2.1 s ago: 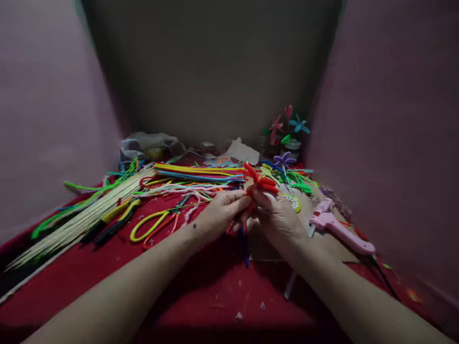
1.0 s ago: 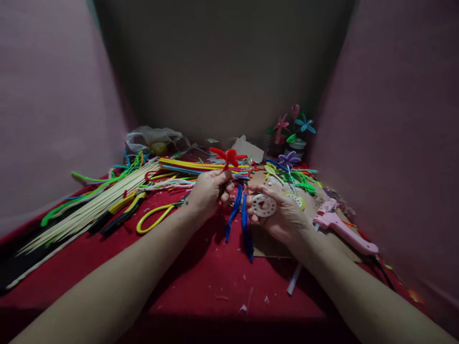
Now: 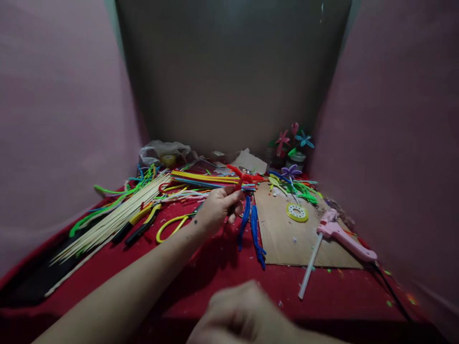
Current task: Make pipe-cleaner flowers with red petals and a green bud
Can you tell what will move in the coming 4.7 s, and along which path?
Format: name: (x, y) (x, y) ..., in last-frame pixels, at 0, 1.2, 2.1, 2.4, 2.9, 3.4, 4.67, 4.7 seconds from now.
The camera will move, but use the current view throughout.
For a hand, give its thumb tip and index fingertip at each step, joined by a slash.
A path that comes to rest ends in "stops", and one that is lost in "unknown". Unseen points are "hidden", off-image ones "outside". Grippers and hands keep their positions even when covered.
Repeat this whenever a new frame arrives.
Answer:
red pipe-cleaner flower: (244, 179) (262, 188) (267, 194) (269, 197) (272, 194) (273, 195) (257, 196) (258, 196)
left hand: (246, 192)/(240, 204) (267, 204)/(261, 220) (247, 176)/(249, 196) (266, 196)/(257, 209) (257, 204)/(253, 215) (275, 214)/(269, 219) (263, 208)/(258, 213) (262, 208)/(257, 215)
right hand: (207, 300)/(194, 329) (258, 195)/(260, 197) (265, 199)/(263, 198) (265, 205)/(263, 201) (271, 201)/(265, 201) (271, 201)/(267, 201) (255, 200)/(253, 206) (255, 200)/(252, 206)

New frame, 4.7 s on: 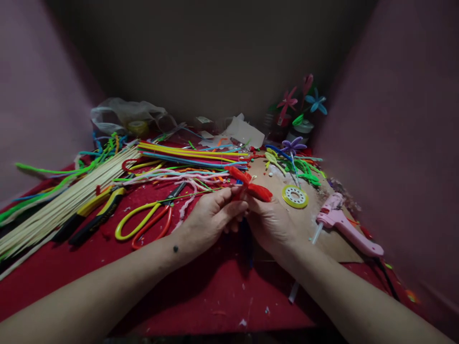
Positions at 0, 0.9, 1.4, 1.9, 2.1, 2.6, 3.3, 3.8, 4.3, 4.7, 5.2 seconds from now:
red pipe-cleaner flower: (247, 185) (228, 172) (200, 162) (207, 167) (209, 168) (212, 174) (215, 180) (215, 179) (225, 185) (229, 184) (241, 189)
yellowish tape roll with white core: (295, 196) (293, 196) (254, 185) (253, 195) (255, 196) (256, 196) (249, 211) (241, 218) (249, 233) (254, 230) (251, 233)
left hand: (253, 204)/(246, 211) (232, 185)/(234, 193) (218, 175)/(213, 181) (224, 182)/(217, 187) (226, 185)/(219, 189) (228, 182)/(223, 191) (230, 193)/(217, 201) (234, 196)/(225, 200) (242, 205)/(225, 216) (237, 198)/(229, 207) (243, 205)/(246, 207)
right hand: (243, 193)/(238, 201) (295, 200)/(283, 188) (275, 181)/(261, 163) (264, 183)/(256, 178) (262, 185)/(255, 178) (268, 186)/(265, 183) (270, 206)/(254, 192) (255, 207)/(240, 196) (238, 213)/(238, 219) (248, 208)/(246, 209) (241, 206)/(238, 201)

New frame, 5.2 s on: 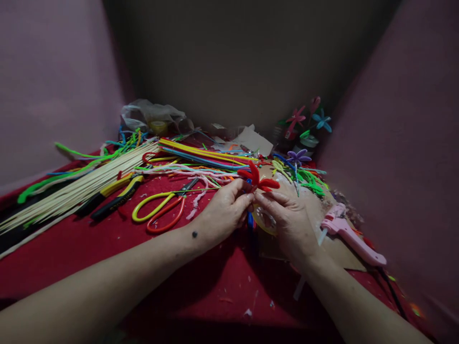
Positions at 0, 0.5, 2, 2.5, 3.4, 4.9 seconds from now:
red pipe-cleaner flower: (257, 182) (259, 185) (269, 184) (270, 183) (271, 188) (271, 177)
left hand: (256, 197)/(259, 199) (257, 190)/(254, 202) (255, 201)/(258, 203) (266, 195)/(261, 201) (257, 201)/(259, 195) (258, 196)/(260, 201)
right hand: (256, 196)/(253, 192) (253, 198)/(250, 195) (264, 191)/(259, 184) (263, 195)/(263, 185) (264, 192)/(260, 184) (263, 194)/(266, 184)

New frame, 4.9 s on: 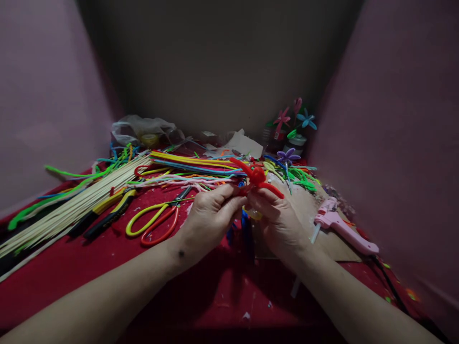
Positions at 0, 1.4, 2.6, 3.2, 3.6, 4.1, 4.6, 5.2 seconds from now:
red pipe-cleaner flower: (256, 179) (257, 184) (261, 185) (262, 189) (261, 190) (258, 184) (260, 181) (261, 179)
left hand: (246, 199)/(248, 204) (251, 194)/(241, 210) (247, 207)/(244, 207) (250, 202)/(247, 209) (252, 203)/(248, 211) (244, 208)/(246, 210) (251, 199)/(240, 210) (250, 199)/(245, 207)
right hand: (249, 197)/(252, 187) (250, 196)/(245, 190) (257, 193)/(257, 194) (258, 196)/(252, 196) (260, 198)/(246, 193) (256, 194)/(251, 185) (260, 192)/(249, 183) (255, 197)/(251, 186)

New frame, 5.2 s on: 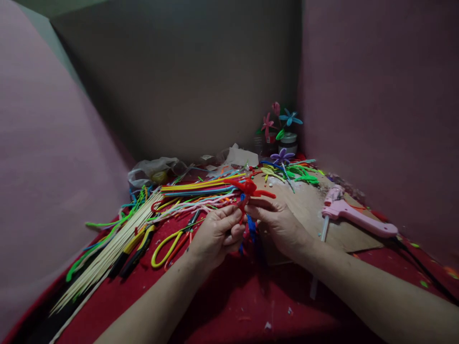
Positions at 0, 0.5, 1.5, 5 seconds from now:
left hand: (245, 211)/(242, 219) (244, 210)/(243, 223) (246, 218)/(245, 229) unknown
right hand: (246, 208)/(241, 199) (246, 208)/(239, 202) (247, 207)/(238, 202) (243, 196)/(240, 203)

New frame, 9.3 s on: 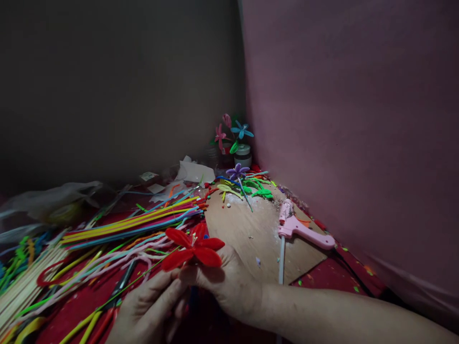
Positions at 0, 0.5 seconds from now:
right hand: (181, 275)/(168, 284) (177, 274)/(163, 272)

